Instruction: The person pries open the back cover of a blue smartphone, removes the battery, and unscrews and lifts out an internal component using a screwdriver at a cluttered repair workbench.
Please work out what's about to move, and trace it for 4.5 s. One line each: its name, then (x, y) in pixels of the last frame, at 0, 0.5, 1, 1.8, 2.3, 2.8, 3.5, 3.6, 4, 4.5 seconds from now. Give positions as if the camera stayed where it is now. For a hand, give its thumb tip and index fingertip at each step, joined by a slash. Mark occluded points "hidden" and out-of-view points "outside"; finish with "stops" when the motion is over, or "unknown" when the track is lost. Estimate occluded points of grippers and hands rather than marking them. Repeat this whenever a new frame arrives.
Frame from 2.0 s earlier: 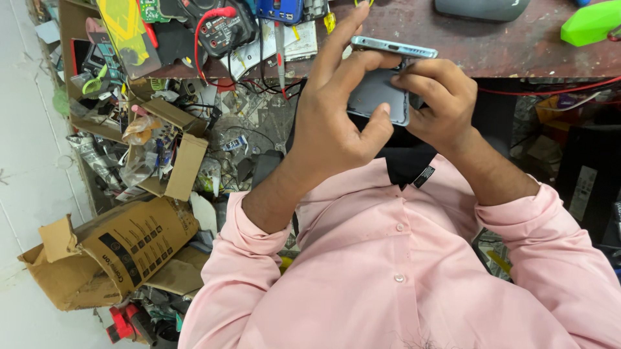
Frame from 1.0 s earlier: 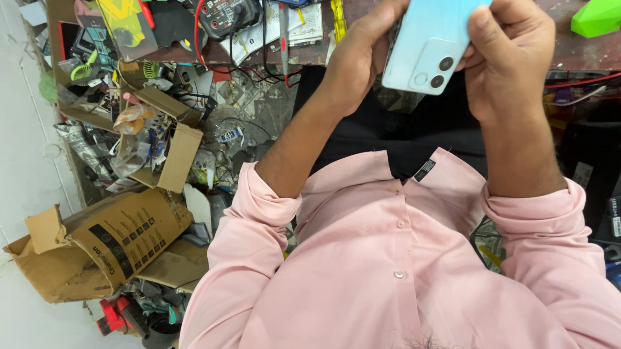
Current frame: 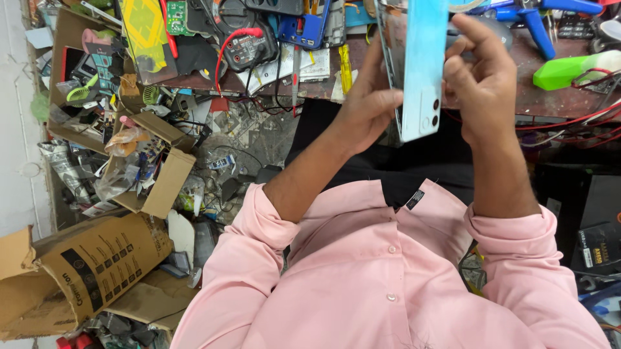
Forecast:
blue smartphone body: (393, 48) (376, 53) (415, 77) (423, 106) (435, 161) (425, 167) (404, 124) (395, 115) (394, 111) (388, 124)
light blue phone back cover: (425, 60) (398, 56) (452, 76) (470, 112) (499, 162) (500, 170) (470, 123) (457, 114) (452, 107) (453, 93)
left hand: (401, 101)/(394, 26) (400, 82)/(351, 27) (412, 118)/(375, 29) (410, 145)/(425, 53) (407, 163)/(440, 118) (416, 166)/(453, 132) (427, 151)/(404, 33) (425, 150)/(406, 24) (429, 150)/(408, 59) (440, 118)/(387, 56)
right hand: (449, 58)/(459, 24) (428, 96)/(440, 52) (411, 135)/(424, 78) (436, 116)/(434, 77) (454, 132)/(439, 96) (484, 115)/(459, 83) (430, 123)/(445, 64) (438, 112)/(448, 49) (413, 132)/(447, 58) (443, 97)/(439, 70)

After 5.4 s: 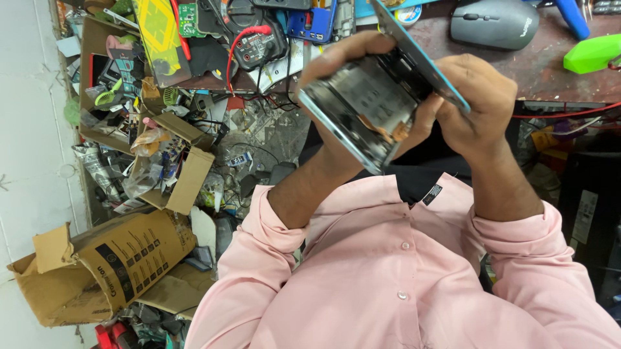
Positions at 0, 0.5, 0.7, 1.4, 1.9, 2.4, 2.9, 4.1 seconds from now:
blue smartphone body: (367, 102) (403, 117) (407, 124) (412, 129) (409, 131) (407, 134) (409, 136) (407, 143)
light blue phone back cover: (419, 56) (452, 82) (451, 89) (466, 92) (464, 91) (462, 91) (465, 89) (480, 67)
left hand: (442, 108)/(351, 55) (451, 108)/(381, 86) (459, 117)/(383, 98) (441, 117)/(389, 106) (449, 119)/(386, 110) (448, 124)/(380, 118) (457, 127)/(387, 119) (454, 131)/(387, 128)
right hand: (426, 92)/(432, 67) (444, 88)/(438, 78) (451, 96)/(446, 76) (454, 94)/(451, 71) (449, 91)/(450, 68) (449, 86)/(453, 66) (451, 84)/(455, 68) (456, 82)/(456, 73)

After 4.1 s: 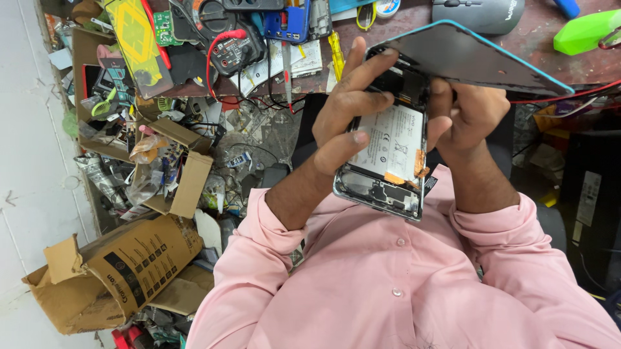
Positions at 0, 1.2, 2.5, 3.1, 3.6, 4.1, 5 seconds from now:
blue smartphone body: (388, 143) (382, 134) (394, 146) (399, 147) (388, 142) (342, 123) (344, 121)
light blue phone back cover: (461, 58) (466, 53) (486, 80) (491, 81) (477, 65) (418, 23) (423, 12)
green spray bottle with white nozzle: (590, 32) (479, 102) (437, 103) (436, 103) (442, 102) (524, 98) (436, 219)
left hand: (437, 127)/(364, 132) (433, 108)/(355, 125) (439, 116)/(378, 141) (441, 121)/(383, 145) (431, 117)/(369, 132) (408, 100)/(312, 119) (410, 93)/(311, 115)
right hand: (439, 74)/(439, 64) (455, 87)/(457, 72) (419, 82)/(424, 73) (413, 95)/(424, 67) (414, 92)/(425, 78) (493, 79)/(523, 57) (404, 247)/(389, 223)

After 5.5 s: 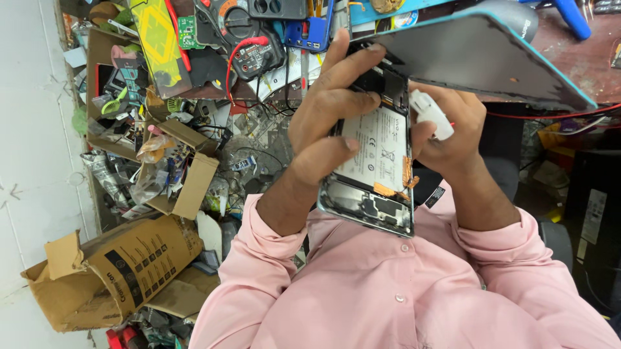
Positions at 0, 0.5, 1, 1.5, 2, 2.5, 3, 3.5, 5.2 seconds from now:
blue smartphone body: (372, 147) (395, 165) (392, 164) (375, 151) (379, 143) (388, 134) (383, 137) (377, 139) (258, 75)
light blue phone back cover: (471, 60) (490, 97) (494, 91) (482, 60) (497, 59) (496, 59) (518, 49) (465, 44) hidden
green spray bottle with white nozzle: (429, 114) (424, 109) (425, 109) (527, 112) (610, 48) (595, 49) stops
left hand: (419, 126)/(345, 134) (391, 153)/(377, 122) (379, 163)/(379, 115) (435, 123)/(354, 121) (443, 137)/(357, 120) (448, 133)/(364, 106) (449, 134)/(365, 114) (442, 141)/(356, 125) (285, 93)/(306, 56)
right hand: (412, 113)/(409, 85) (398, 106)/(412, 84) (401, 106)/(416, 83) (520, 75)/(566, 64) (598, 28)/(596, 29) (512, 107)/(529, 94) (468, 67)/(469, 68) (494, 44)/(476, 50) (484, 13)/outside

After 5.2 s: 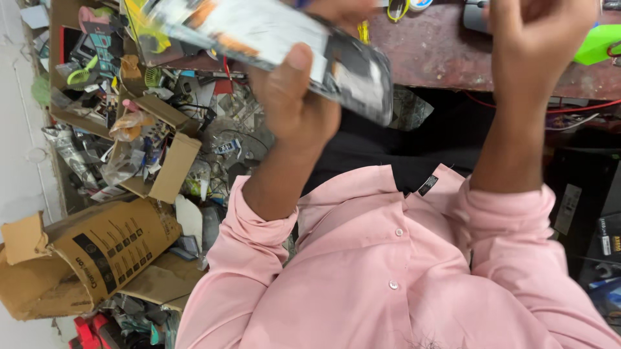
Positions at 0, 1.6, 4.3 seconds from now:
blue smartphone body: (272, 41) (460, 77) (427, 72)
left hand: (303, 62)/(325, 24) (385, 37)/(418, 54) outside
right hand: outside (446, 110)/(456, 83) (413, 99)/(433, 66)

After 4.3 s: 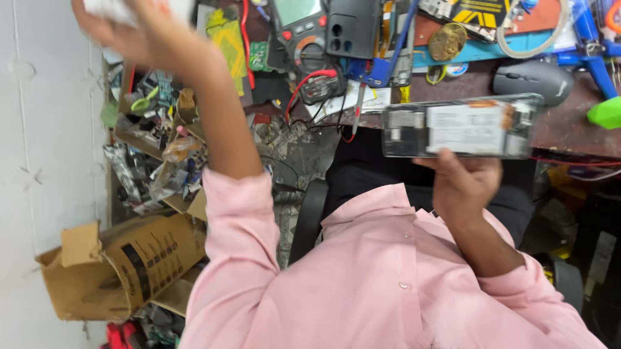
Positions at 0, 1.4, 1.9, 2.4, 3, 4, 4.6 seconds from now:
blue smartphone body: (460, 127) (601, 177) (574, 171) (520, 151) (462, 119) (455, 115) (456, 116)
white and orange box: (141, 12) (504, 126) (496, 116) (470, 106) (462, 92) stops
left hand: (131, 3)/(106, 2) (494, 152)/(497, 90) (476, 148)/(476, 81) (448, 141)/(438, 81) (436, 147)/(429, 90) (432, 141)/(430, 84) (435, 145)/(425, 88)
right hand: (447, 149)/(465, 122) (580, 202)/outside (548, 194)/(587, 163) (506, 170)/(512, 141) (476, 141)/(464, 133) (464, 150)/(460, 156) (495, 114)/(501, 101)

